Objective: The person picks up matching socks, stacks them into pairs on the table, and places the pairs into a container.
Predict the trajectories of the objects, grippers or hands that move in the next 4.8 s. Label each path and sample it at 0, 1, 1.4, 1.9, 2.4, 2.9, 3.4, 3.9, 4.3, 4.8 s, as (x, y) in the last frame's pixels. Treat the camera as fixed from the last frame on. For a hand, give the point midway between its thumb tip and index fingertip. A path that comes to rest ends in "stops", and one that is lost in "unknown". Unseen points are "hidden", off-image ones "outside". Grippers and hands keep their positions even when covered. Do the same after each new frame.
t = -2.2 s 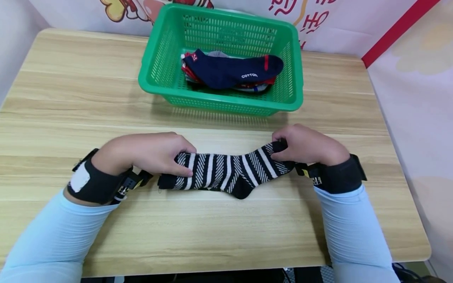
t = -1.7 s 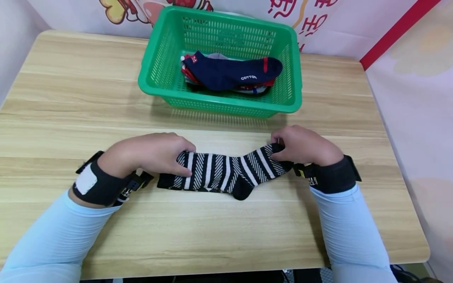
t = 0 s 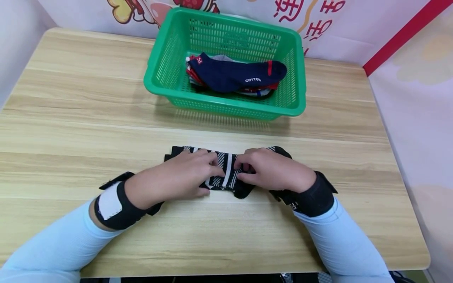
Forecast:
black-and-white patterned sock pair: (229, 171) (225, 146) stops
left hand: (213, 185) (214, 162) (207, 153) (197, 140) (178, 130) (179, 121) (172, 131) (173, 134) (176, 137) (177, 131)
right hand: (232, 174) (226, 155) (229, 155) (234, 153) (252, 140) stops

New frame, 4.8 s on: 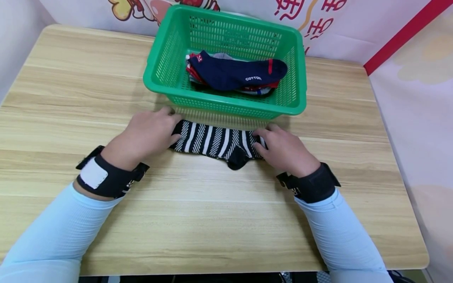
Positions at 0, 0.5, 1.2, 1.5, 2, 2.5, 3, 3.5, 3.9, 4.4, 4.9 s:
left hand: (177, 129) (176, 132) (175, 125) (199, 133) (208, 158) (195, 147) (185, 127) (181, 126) (180, 128) (181, 132) (183, 123)
right hand: (251, 140) (252, 139) (250, 144) (244, 143) (235, 153) (256, 150) (269, 136) (266, 136) (267, 137) (268, 139) (270, 135)

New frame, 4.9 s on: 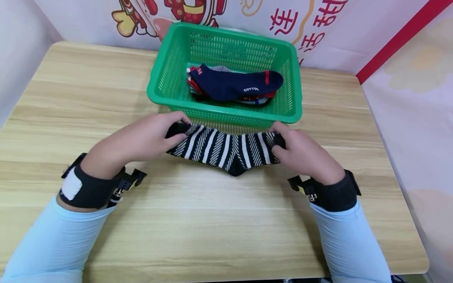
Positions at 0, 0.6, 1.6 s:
black-and-white patterned sock pair: (228, 151) (224, 132) (227, 76)
left hand: (186, 131) (166, 97) (174, 37)
right hand: (269, 142) (275, 118) (270, 68)

